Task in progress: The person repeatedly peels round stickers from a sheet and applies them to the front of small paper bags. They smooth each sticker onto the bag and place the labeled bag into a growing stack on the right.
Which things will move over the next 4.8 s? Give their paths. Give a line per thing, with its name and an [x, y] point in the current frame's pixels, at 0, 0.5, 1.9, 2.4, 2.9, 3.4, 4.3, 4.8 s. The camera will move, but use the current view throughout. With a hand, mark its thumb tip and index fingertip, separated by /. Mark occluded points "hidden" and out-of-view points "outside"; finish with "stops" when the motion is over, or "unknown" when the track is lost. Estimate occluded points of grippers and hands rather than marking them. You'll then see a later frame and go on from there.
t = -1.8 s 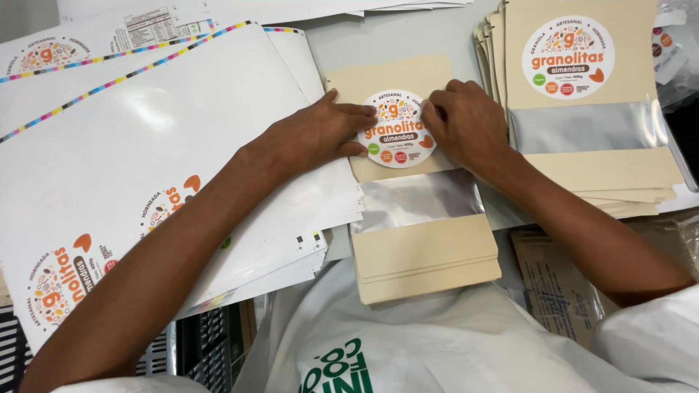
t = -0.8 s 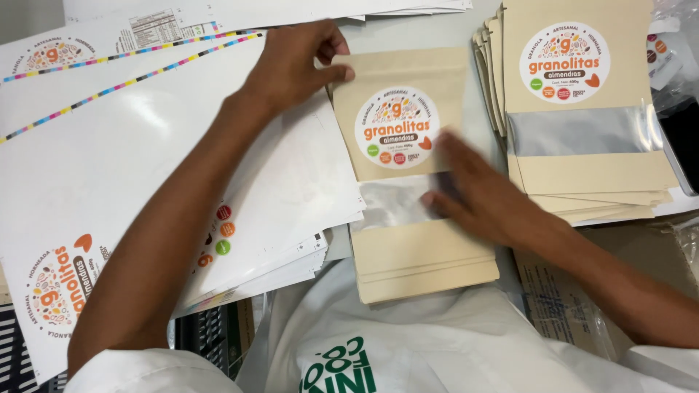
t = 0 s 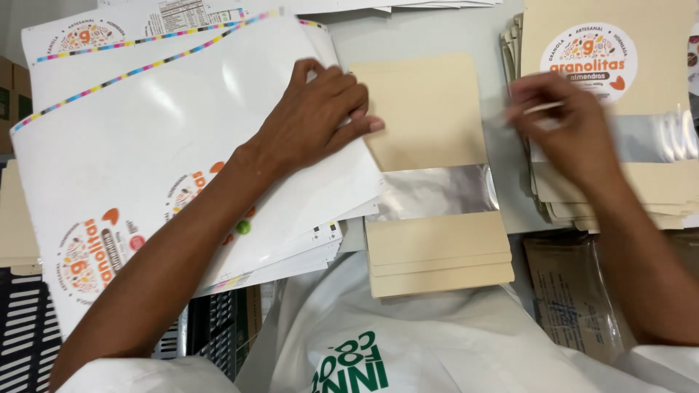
kraft paper bag with window: [426, 159] [426, 159] [426, 159] [426, 159] [426, 159] [426, 159] [609, 96] [606, 90]
round granolitas sticker: [202, 196] [270, 164] [228, 28] [412, 123] [413, 123] [414, 120] [612, 56] [610, 52]
round granolitas sticker: [96, 257] [157, 219] [168, 179] [168, 179] [168, 179] [168, 179] [163, 174] [255, 112]
white sticker sheet: [191, 158] [230, 126] [182, 81] [182, 81] [182, 81] [182, 81] [180, 81] [285, 51]
right hand: [515, 117]/[517, 92] [328, 141]/[326, 159] [359, 15]/[365, 105] [446, 99]/[464, 127] [442, 98]/[460, 119] [398, 197]/[384, 147] [604, 86]/[624, 62] [345, 107]/[352, 134]

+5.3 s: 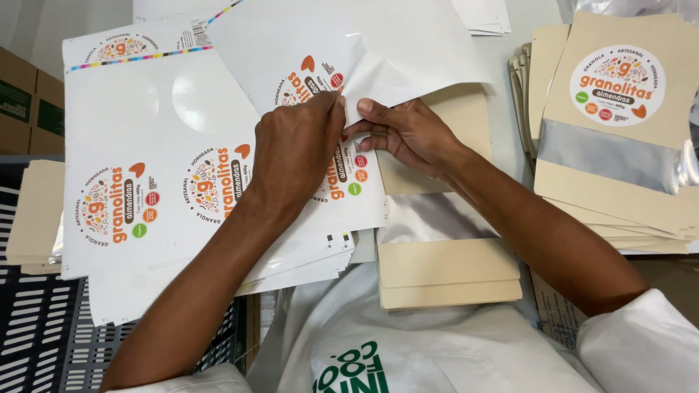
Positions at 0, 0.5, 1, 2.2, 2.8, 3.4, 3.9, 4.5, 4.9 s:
kraft paper bag with window: [439, 183] [439, 183] [439, 183] [439, 183] [439, 183] [460, 143] [617, 122] stops
round granolitas sticker: [311, 96] [311, 89] [181, 25] [430, 151] [423, 147] [454, 113] [608, 87] stops
round granolitas sticker: [341, 175] [341, 175] [341, 175] [341, 175] [341, 175] [341, 175] [341, 175] [322, 153] [185, 39]
white sticker sheet: [339, 49] [352, 45] [349, 24] [365, 27] stops
left hand: [335, 102]/[336, 104] [336, 102]/[329, 116] outside/[130, 24] [394, 127]/[383, 134] [387, 110]/[371, 98] [399, 59]/[358, 42] [377, 194]/[358, 198] [323, 164]/[323, 163] [172, 57]/[163, 57]
right hand: [360, 105]/[353, 112] [361, 107]/[356, 110] [370, 34]/[365, 50] [463, 123]/[473, 137] [410, 175]/[398, 138] [528, 148]/[543, 127] [573, 109]/[555, 114] [356, 179]/[348, 180] [388, 174]/[379, 179]

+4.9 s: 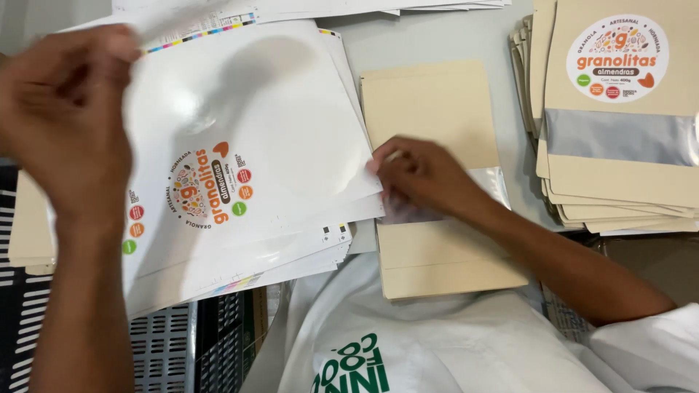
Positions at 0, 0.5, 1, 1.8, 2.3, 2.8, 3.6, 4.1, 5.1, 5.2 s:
kraft paper bag with window: [437, 162] [437, 162] [437, 162] [457, 114] [623, 94] stops
round granolitas sticker: [147, 24] [433, 125] [424, 127] [452, 85] [612, 56] stops
round granolitas sticker: [210, 184] [210, 184] [210, 184] [210, 184] [210, 184] [303, 174] [245, 109] [324, 64] [423, 146] [420, 144]
round granolitas sticker: [131, 218] [131, 218] [131, 218] [131, 218] [131, 218] [236, 263] [213, 217] [208, 153] stops
white sticker sheet: [208, 151] [205, 153] [205, 153] [205, 153] [205, 153] [263, 138] [247, 97] [209, 75] stops
left hand: [145, 46]/[136, 46] [393, 145]/[399, 124] [397, 151]/[384, 143] [391, 31]/[372, 5] [385, 125]/[355, 129] unknown
right hand: [385, 162]/[376, 167] [468, 99]/[477, 122] [457, 105]/[477, 114] [528, 132]/[534, 119] [586, 85]/[601, 58] [339, 157]/[340, 153] [327, 121]/[330, 128] [394, 17]/[372, 103] [448, 125]/[469, 114] [435, 135]/[445, 110]

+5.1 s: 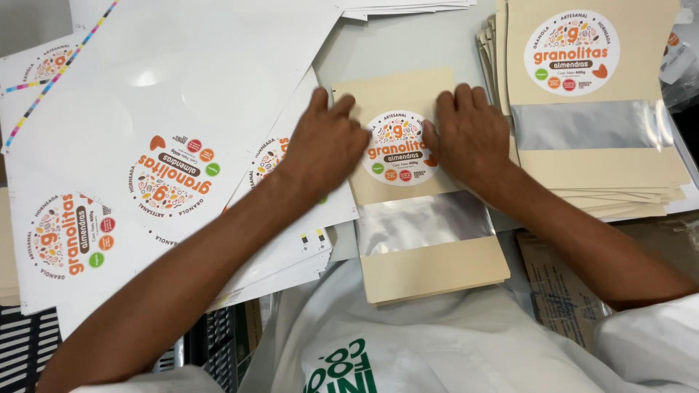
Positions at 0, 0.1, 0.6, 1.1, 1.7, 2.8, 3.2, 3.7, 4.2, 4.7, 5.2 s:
kraft paper bag with window: [415, 183] [415, 183] [421, 176] [477, 141] [575, 78] stops
kraft paper bag with window: hidden hidden hidden [414, 169] [414, 169] [414, 169] [414, 169] [414, 169] [414, 169] [416, 166] [457, 128]
round granolitas sticker: [400, 148] [397, 147] [408, 135] [461, 102] [559, 41] stops
round granolitas sticker: [175, 177] [175, 177] [175, 177] [175, 177] [265, 120] [336, 88] [358, 79] [404, 134] [396, 131] [398, 129] [450, 89]
white sticker sheet: [175, 93] [175, 93] [175, 93] [172, 91] [282, 59] outside [339, 8] stops
left hand: [358, 143]/[364, 135] [355, 125]/[358, 115] [370, 91]/[364, 70] [313, 78]/[267, 32] [360, 55]/[339, 41] outside/[132, 7] [320, 118]/[316, 59] [369, 109]/[356, 122] [365, 103]/[348, 98] [358, 101]/[347, 75] [366, 53]/[359, 36]
right hand: [423, 127]/[442, 115] [410, 138]/[418, 112] [451, 189]/[474, 129] unknown

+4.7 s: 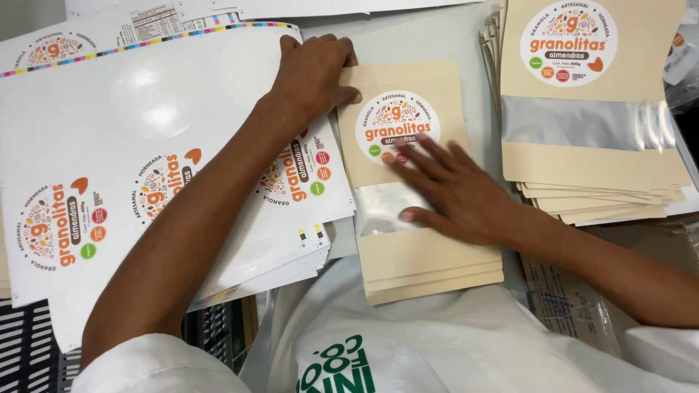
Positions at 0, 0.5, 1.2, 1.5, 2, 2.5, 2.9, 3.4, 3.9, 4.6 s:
kraft paper bag with window: [415, 167] [458, 129] [592, 91] [592, 91] [592, 91] [592, 91] [592, 91] [592, 91] [592, 91] hidden
kraft paper bag with window: hidden [413, 168] [413, 168] [413, 168] [413, 168] [413, 168] [413, 168] [413, 168] [415, 167] [582, 86]
round granolitas sticker: [398, 129] [452, 90] [591, 54] [591, 54] [591, 54] [591, 54] [591, 54] [591, 54] [591, 54] hidden
round granolitas sticker: [293, 166] [293, 166] [293, 166] [269, 156] [224, 132] [379, 147] [403, 129] [396, 131] [399, 131] [570, 40]
left hand: [358, 99]/[347, 72] [367, 51]/[360, 33] [360, 124]/[329, 123] [333, 185]/[318, 165] [181, 113]/[191, 112] [342, 166]/[348, 135] [379, 156]/[382, 133] [375, 157]/[368, 147] [354, 119]/[342, 77] [368, 146]/[343, 143]
right hand: [405, 212]/[389, 157] [524, 132]/[538, 131] [345, 173]/[346, 179] [327, 170]/[321, 175] [340, 182]/[333, 177] [439, 106]/[421, 137] [441, 98]/[449, 111] [427, 103]/[441, 108] [396, 211]/[386, 161] [637, 83]/[646, 104]

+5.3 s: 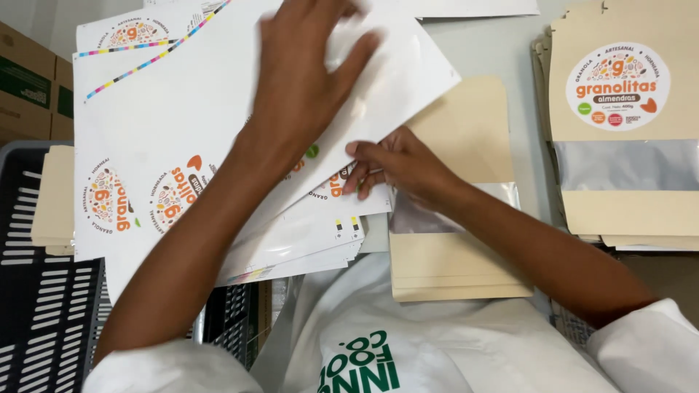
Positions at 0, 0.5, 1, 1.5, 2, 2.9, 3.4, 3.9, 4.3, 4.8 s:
round granolitas sticker: [295, 153] [278, 119] [263, 111] [239, 97] [258, 60] [464, 135] [452, 128] stops
white sticker sheet: [257, 120] [245, 95] [238, 84] [235, 70] [227, 86] stops
left hand: [357, 55]/[341, 48] [285, 127]/[292, 120] [276, 123]/[283, 118] [219, 105]/[227, 100] [197, 99]/[176, 55] [426, 108]/[418, 113] [411, 97]/[407, 85] [423, 108]/[415, 65] [437, 117]/[426, 76] [471, 105]/[439, 84]
right hand: [344, 149]/[353, 183] [316, 135]/[306, 131] [312, 126]/[303, 120] [314, 112]/[308, 111] [383, 54]/[363, 130] [489, 103]/[506, 130] [472, 103]/[497, 106] [456, 197]/[461, 145] [459, 195]/[468, 143] [458, 196]/[468, 143]

